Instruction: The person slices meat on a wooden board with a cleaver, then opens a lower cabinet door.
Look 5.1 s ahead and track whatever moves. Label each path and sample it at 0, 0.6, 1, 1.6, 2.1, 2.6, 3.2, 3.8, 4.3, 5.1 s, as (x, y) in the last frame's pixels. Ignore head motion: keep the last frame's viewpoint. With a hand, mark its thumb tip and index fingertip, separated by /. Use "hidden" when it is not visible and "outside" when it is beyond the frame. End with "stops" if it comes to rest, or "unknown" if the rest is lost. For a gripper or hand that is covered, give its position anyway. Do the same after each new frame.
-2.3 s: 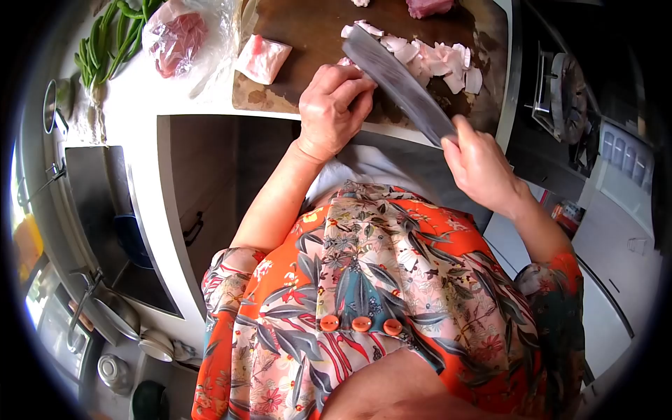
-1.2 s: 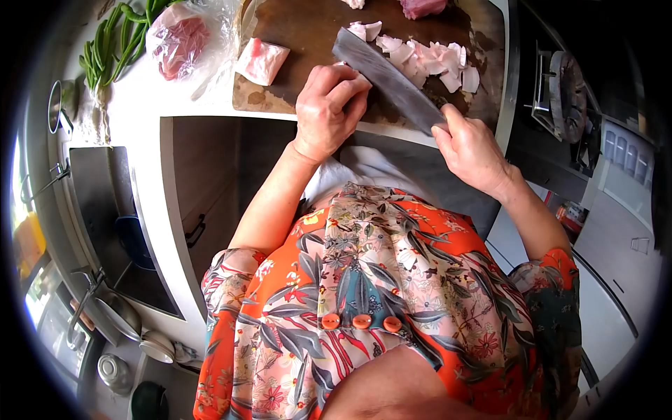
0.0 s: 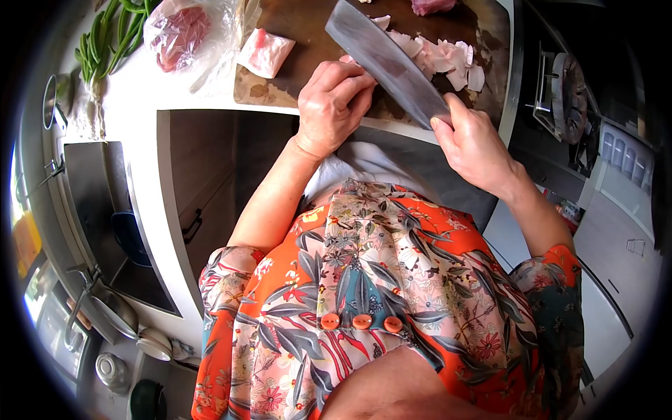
steel cleaver: (393, 67) (395, 75) (372, 58) (406, 78) (406, 73) (397, 66) (392, 66) (402, 81) (407, 77) (408, 79)
small piece of pale pork fat: (352, 65) (351, 63) (347, 60) (364, 72) (359, 77) (357, 75) (355, 72) (357, 71) (363, 74) (363, 69)
left hand: (367, 87)/(371, 79) (367, 88)/(372, 78) (365, 87)/(370, 77) (369, 83)/(374, 75) (355, 96)/(361, 90) (339, 75)/(343, 68) (353, 83)/(358, 70) (371, 91)/(375, 82) stops
right hand: (434, 121)/(449, 121) (436, 128)/(450, 129) (414, 107)/(425, 103) (442, 126)/(455, 127) (436, 117)/(450, 122) (423, 113)/(433, 115) (428, 113)/(443, 116) (439, 128)/(453, 130) stops

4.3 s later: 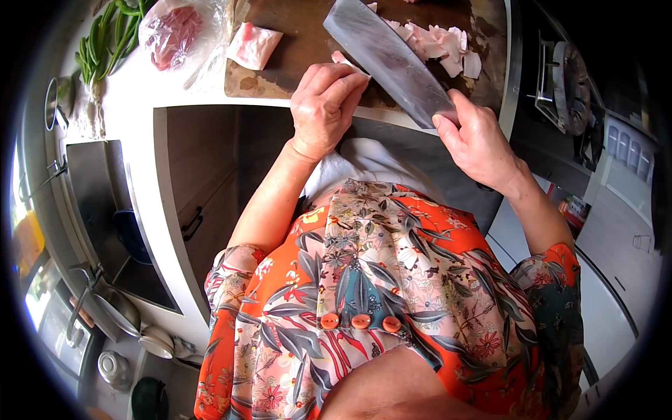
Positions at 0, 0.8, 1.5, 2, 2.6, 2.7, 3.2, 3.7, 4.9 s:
steel cleaver: (395, 66) (397, 69) (398, 69) (403, 76) (386, 63) (397, 79) (385, 68) (377, 68) (357, 63)
right hand: (435, 115)/(452, 119) (437, 117)/(450, 121) (432, 121)/(436, 119) (431, 129)/(441, 131) (420, 117)/(432, 122) (428, 129)/(440, 135) (419, 118)/(434, 122) (417, 112)/(430, 112) (396, 104)/(410, 102)

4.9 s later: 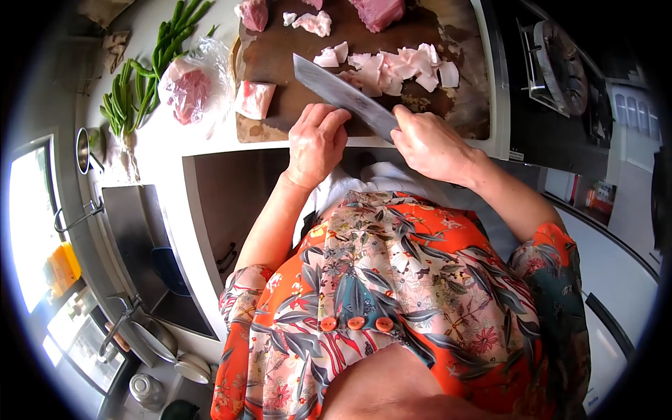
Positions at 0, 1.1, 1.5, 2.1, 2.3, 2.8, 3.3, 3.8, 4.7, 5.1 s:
steel cleaver: (352, 101) (425, 77) (356, 93) (383, 72) (385, 76) (396, 77) (369, 61) (382, 90) (375, 92) (356, 83)
ragged strip of pork fat: (313, 23) (267, 23) (253, 24) (341, 79) (358, 86) (358, 91) (361, 101) (364, 111) (337, 112) (339, 114)
left hand: (336, 123)/(345, 114) (292, 24)/(282, 24) (251, 18)/(255, 20) (341, 80)/(346, 72) (359, 89)/(362, 80) (353, 89)/(357, 82) (373, 105)/(382, 98) (360, 100)/(361, 94) (330, 108)/(331, 102) (343, 113)/(345, 107)
right hand: (393, 132)/(406, 128) (445, 134)/(449, 133) (390, 120)/(400, 118) (426, 111)/(438, 108) (428, 114)/(437, 112) (435, 115)/(447, 114) (411, 93)/(425, 93) (422, 126)/(433, 121) (416, 133)/(429, 133) (389, 120)/(403, 119)

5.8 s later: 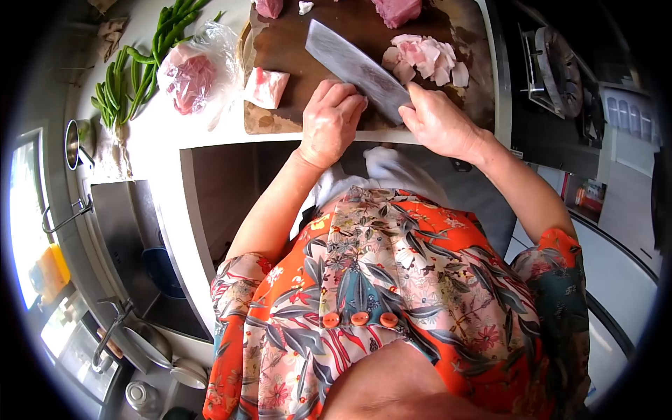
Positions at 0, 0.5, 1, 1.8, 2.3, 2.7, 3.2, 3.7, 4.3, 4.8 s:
steel cleaver: (362, 73) (399, 73) (416, 57) (350, 64) (443, 67) (481, 73) (437, 55) (476, 57) (426, 49) (424, 73)
square block of pork belly: (266, 88) (266, 88) (266, 88) (266, 88) (266, 88) (266, 88) (266, 88) (266, 88) (201, 101) (202, 98)
ragged strip of pork fat: (363, 102) (366, 108) (394, 76) (376, 68) hidden hidden hidden hidden outside outside
left hand: (360, 104)/(363, 99) (352, 113)/(350, 104) (373, 84)/(364, 84) (353, 96)/(355, 92) (385, 75)/(385, 66) (379, 80)/(382, 76) (271, 81)/(274, 78) (387, 10)/outside (212, 106)/(199, 90) (256, 14)/(260, 10)
right hand: (405, 107)/(415, 108) (434, 110)/(445, 113) (443, 99)/(450, 101) (390, 100)/(404, 97) (460, 110)/(461, 110) (492, 118)/(488, 115) (453, 101)/(449, 98) (482, 104)/(480, 100) (444, 103)/(441, 95) (451, 131)/(463, 133)

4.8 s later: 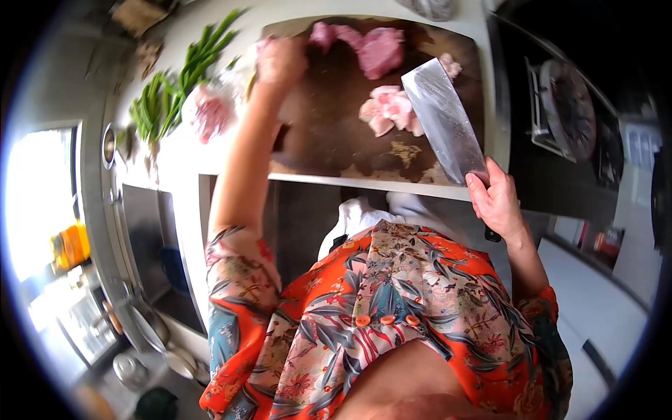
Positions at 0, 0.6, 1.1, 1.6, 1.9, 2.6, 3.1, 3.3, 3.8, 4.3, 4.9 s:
steel cleaver: (446, 124) (497, 146) (383, 110) (405, 107) (407, 108) (408, 107) (407, 105) (402, 107) (385, 120) (394, 125) (357, 104)
square block of pork belly: (250, 129) (259, 125) (267, 125) (337, 112) (366, 127) (360, 122) (360, 122) (363, 117) (363, 116) (366, 113) (370, 120)
left hand: (299, 55)/(301, 51) (416, 37)/(419, 25) (270, 134)/(260, 110) (341, 134)/(319, 93) (350, 143)/(363, 104) (358, 135)/(353, 103) (361, 125)/(359, 109) (366, 125)/(369, 116) (368, 122)/(370, 115) (371, 124)/(373, 116) (378, 133)/(382, 127)
right hand: (468, 176)/(477, 177) (496, 197)/(496, 190) (423, 149)/(433, 147) (440, 149)/(447, 145) (440, 150)/(448, 146) (439, 151)/(445, 144) (439, 150)/(444, 143) (436, 151)/(441, 143) (430, 163)/(433, 158) (434, 165)/(437, 161) (411, 150)/(412, 145)

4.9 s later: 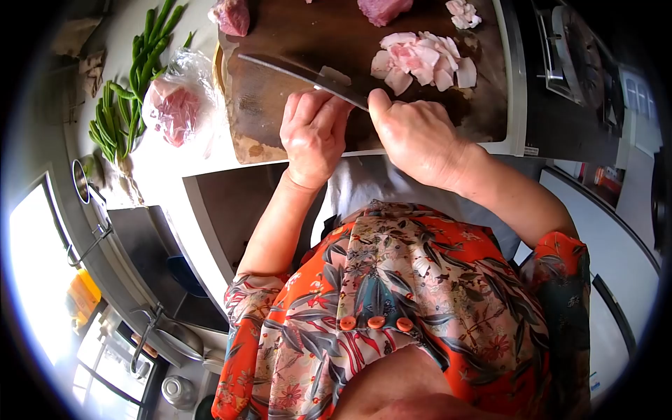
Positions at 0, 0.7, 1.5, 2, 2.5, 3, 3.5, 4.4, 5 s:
steel cleaver: (310, 77) (360, 95) (327, 84) (291, 79) (370, 55) (371, 78) (368, 82) (344, 76) (328, 84)
square block of pork belly: (330, 92) (327, 88) (322, 90) (319, 91) (331, 84) (318, 104) (323, 105) (326, 102) (324, 98)
left hand: (345, 104)/(347, 97) (340, 101)/(338, 95) (337, 103)/(335, 94) (333, 105)/(333, 101) (341, 93)/(341, 87) (289, 108)/(293, 100) (333, 117)/(313, 81) (327, 101)/(328, 94) (327, 98)/(328, 93)
right hand: (388, 118)/(388, 112) (424, 145)/(431, 139) (393, 121)/(396, 115) (373, 113)/(373, 105) (432, 95)/(439, 92) (421, 120)/(432, 117) (416, 127)/(427, 123) (402, 119)/(412, 114) (399, 124)/(406, 117)

